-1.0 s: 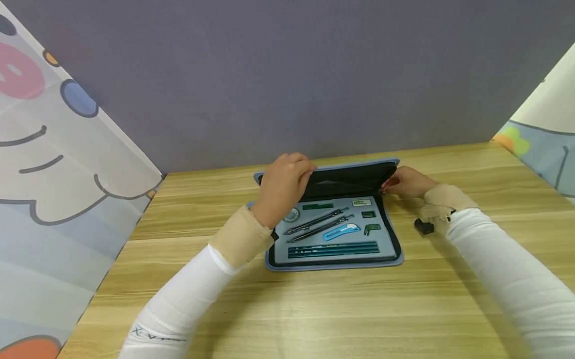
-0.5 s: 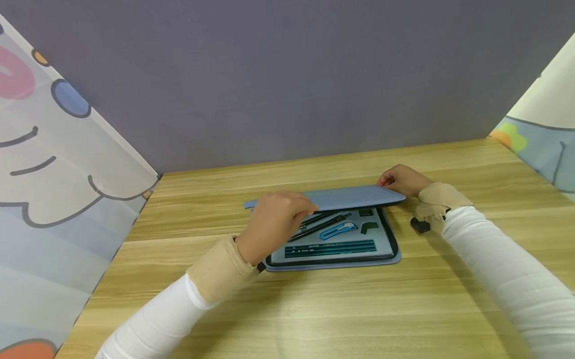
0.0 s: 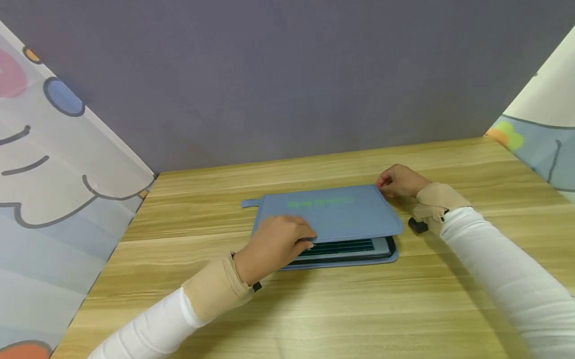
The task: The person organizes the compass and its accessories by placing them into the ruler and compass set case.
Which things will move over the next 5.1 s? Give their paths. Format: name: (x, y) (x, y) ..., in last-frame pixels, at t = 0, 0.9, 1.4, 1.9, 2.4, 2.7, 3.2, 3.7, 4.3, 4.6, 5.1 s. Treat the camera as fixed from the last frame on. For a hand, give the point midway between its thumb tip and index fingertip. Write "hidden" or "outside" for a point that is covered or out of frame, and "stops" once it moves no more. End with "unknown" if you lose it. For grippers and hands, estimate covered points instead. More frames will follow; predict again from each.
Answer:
left hand: (315, 247) (317, 265) (314, 264) (317, 266) stops
right hand: (382, 191) (384, 193) (387, 194) (391, 194) (397, 198) (399, 205) (405, 219) (414, 251) (410, 272) (397, 272) (362, 277)

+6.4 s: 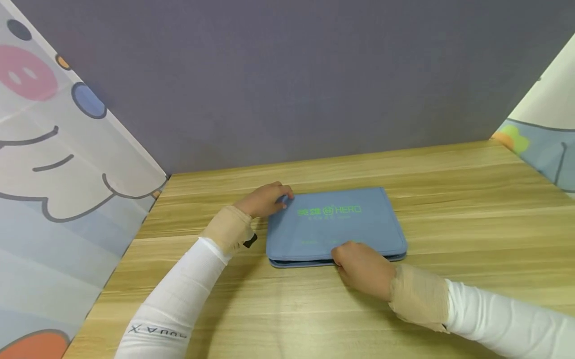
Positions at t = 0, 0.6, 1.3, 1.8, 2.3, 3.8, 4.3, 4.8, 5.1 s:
left hand: (288, 204) (286, 205) (271, 230) (280, 257) (295, 271) (321, 247) stops
right hand: (344, 273) (350, 267) (366, 247) (372, 230) (375, 220) (383, 224) (395, 244) (402, 261) (398, 274)

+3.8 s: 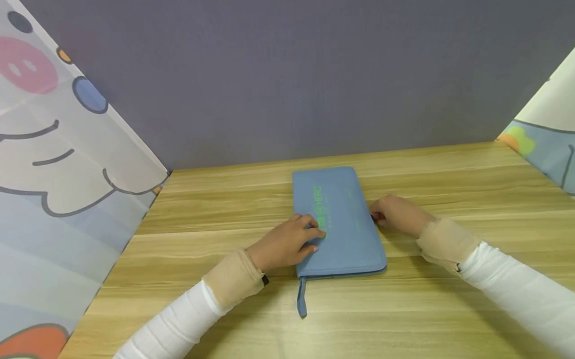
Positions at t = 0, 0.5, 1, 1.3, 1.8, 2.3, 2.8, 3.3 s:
right hand: (385, 224) (397, 245) (404, 263) (400, 276) (383, 291) (355, 292) (313, 294) (306, 292)

